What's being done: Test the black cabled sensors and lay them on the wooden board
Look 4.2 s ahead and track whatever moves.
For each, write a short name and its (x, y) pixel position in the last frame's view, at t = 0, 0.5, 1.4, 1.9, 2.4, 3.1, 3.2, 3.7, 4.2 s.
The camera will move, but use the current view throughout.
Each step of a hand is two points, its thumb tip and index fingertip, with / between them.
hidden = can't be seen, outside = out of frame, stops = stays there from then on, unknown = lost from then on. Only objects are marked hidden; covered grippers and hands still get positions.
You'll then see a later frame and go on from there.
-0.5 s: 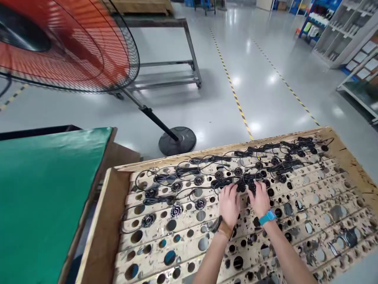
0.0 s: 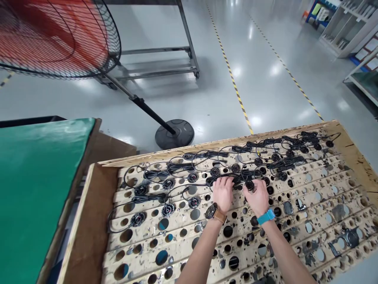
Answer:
left hand: (232, 182)/(233, 179) (231, 181)/(232, 179) (237, 196)/(244, 191) (238, 196)/(244, 191) (239, 196)/(244, 190) (245, 187)/(243, 173) (244, 188)/(242, 174) (244, 190)/(242, 175) (239, 187)/(229, 173)
right hand: (246, 186)/(251, 183) (238, 189)/(243, 185) (270, 169)/(266, 165) (268, 171)/(265, 168) (271, 177)/(268, 168) (251, 182)/(248, 169) (250, 184)/(247, 170) (251, 185)/(248, 171) (252, 186)/(250, 172)

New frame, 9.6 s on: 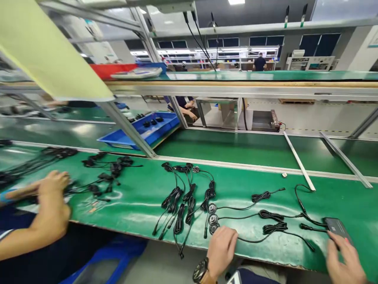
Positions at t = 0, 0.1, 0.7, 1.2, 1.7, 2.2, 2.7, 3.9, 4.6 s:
black cabled sensor: (210, 192) (210, 192) (210, 192) (210, 192) (210, 192) (210, 192) (210, 192) (212, 190) (234, 187)
black cabled sensor: (206, 203) (206, 203) (206, 203) (206, 203) (206, 203) (206, 203) (206, 203) (209, 194) (233, 190)
left hand: (236, 235)/(238, 240) (225, 230)/(228, 229) (220, 227)/(213, 212) (223, 225)/(219, 213) (220, 227)/(211, 214) (219, 227)/(210, 215) (204, 209)/(201, 202) (216, 193)/(209, 193) (236, 177)/(235, 181)
right hand: (324, 242)/(325, 231) (306, 239)/(305, 229) (278, 232)/(280, 216) (279, 231)/(279, 215) (280, 231)/(283, 217) (281, 231)/(284, 219) (281, 232)/(284, 219) (282, 230)/(283, 217) (249, 193)/(252, 185)

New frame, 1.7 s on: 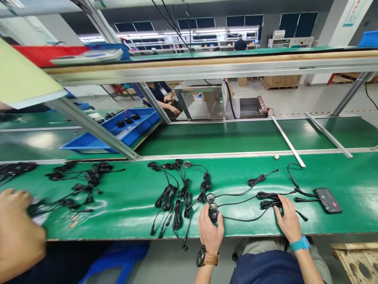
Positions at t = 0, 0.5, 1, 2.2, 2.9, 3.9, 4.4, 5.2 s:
black cabled sensor: (206, 183) (206, 183) (206, 183) (206, 182) (228, 175) (264, 179) (267, 153) (263, 160)
black cabled sensor: (203, 194) (203, 194) (203, 194) (203, 186) (227, 178) (258, 182) (266, 176) (264, 161)
left hand: (219, 214)/(209, 204) (218, 214)/(207, 205) (200, 200)/(196, 194) (211, 184)/(204, 184) (229, 164)/(228, 169) (218, 175)/(221, 170) (220, 159)/(219, 160) (222, 173)/(221, 170)
right hand: (276, 207)/(278, 195) (277, 206)/(279, 196) (277, 208)/(279, 196) (278, 206)/(278, 195) (244, 178)/(246, 170) (259, 189)/(258, 184) (268, 154)/(264, 150) (268, 163)/(267, 163)

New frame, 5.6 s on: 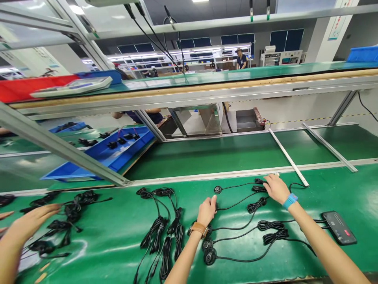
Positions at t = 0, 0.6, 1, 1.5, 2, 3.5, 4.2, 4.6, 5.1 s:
black cabled sensor: (256, 205) (259, 208) (261, 210) (261, 214) (261, 214) (261, 214) (260, 213) (255, 198) (258, 196)
black cabled sensor: (261, 181) (260, 182) (262, 197) (265, 200) (265, 200) (265, 200) (262, 198) (258, 189) (260, 186)
black cabled sensor: (259, 189) (259, 189) (262, 201) (265, 205) (265, 205) (265, 205) (262, 203) (257, 193) (260, 190)
black cabled sensor: (175, 222) (175, 222) (175, 222) (175, 219) (185, 201) (270, 189) (261, 190) (258, 183) (260, 181)
left hand: (216, 196)/(216, 206) (218, 195)/(210, 199) (221, 202)/(222, 190) (180, 224)/(174, 223) (187, 200)/(190, 203) (219, 185)/(216, 186) (218, 204)/(220, 193) (218, 195)/(219, 185) (224, 251)/(224, 227)
right hand: (265, 183)/(263, 180) (262, 199)/(265, 199) (267, 201)/(262, 195) (264, 212)/(261, 205) (200, 210)/(202, 204) (269, 178)/(271, 183) (259, 214)/(259, 190) (255, 201)/(255, 183) (269, 247)/(264, 217)

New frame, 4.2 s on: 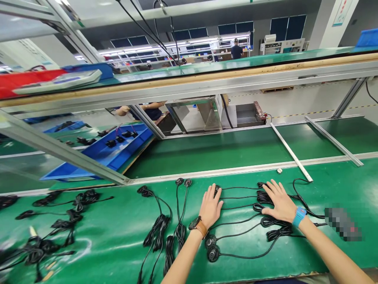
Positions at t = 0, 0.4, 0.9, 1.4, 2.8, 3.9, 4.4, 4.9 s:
black cabled sensor: (279, 233) (279, 233) (275, 234) (265, 208) (269, 205) stops
black cabled sensor: (273, 222) (273, 222) (269, 220) (263, 202) (265, 199) stops
black cabled sensor: (263, 209) (258, 194) (261, 192) stops
black cabled sensor: (265, 195) (260, 185) (263, 181) stops
black cabled sensor: (265, 200) (259, 189) (263, 185) stops
black cabled sensor: (263, 186) (260, 179) (262, 176) stops
black cabled sensor: (169, 251) (169, 251) (169, 251) (169, 251) hidden (278, 235) (276, 217) (276, 217)
left hand: (220, 201)/(221, 189) (220, 192)/(220, 182) (227, 248)/(226, 224) (214, 217)/(212, 200) unknown
right hand: (262, 211)/(262, 186) (257, 198)/(257, 179) (273, 244)/(267, 213) (260, 212)/(262, 199) (186, 280)/(195, 241) (279, 243)/(274, 231) outside/(253, 277) (296, 272)/(294, 267)

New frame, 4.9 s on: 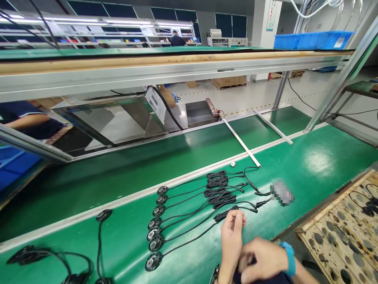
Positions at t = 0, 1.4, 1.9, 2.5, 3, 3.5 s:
black cabled sensor: (224, 215) (225, 213) (224, 215) (225, 218) (220, 222) (219, 220)
black tester lead with connectors: (260, 199) (261, 205) (257, 203) (253, 212) stops
small silver disc: (233, 164) (233, 164) (233, 164) (227, 167) (151, 264) (146, 279)
left hand: (240, 214)/(244, 218) (255, 204)/(258, 209) (254, 206)/(256, 204) (152, 275)/(134, 271) outside/(133, 272) outside/(136, 277)
right hand: (241, 262)/(241, 257) (266, 208)/(259, 206) (258, 204)/(255, 204) (221, 168)/(223, 166) (143, 275)/(140, 268) (140, 283)/outside

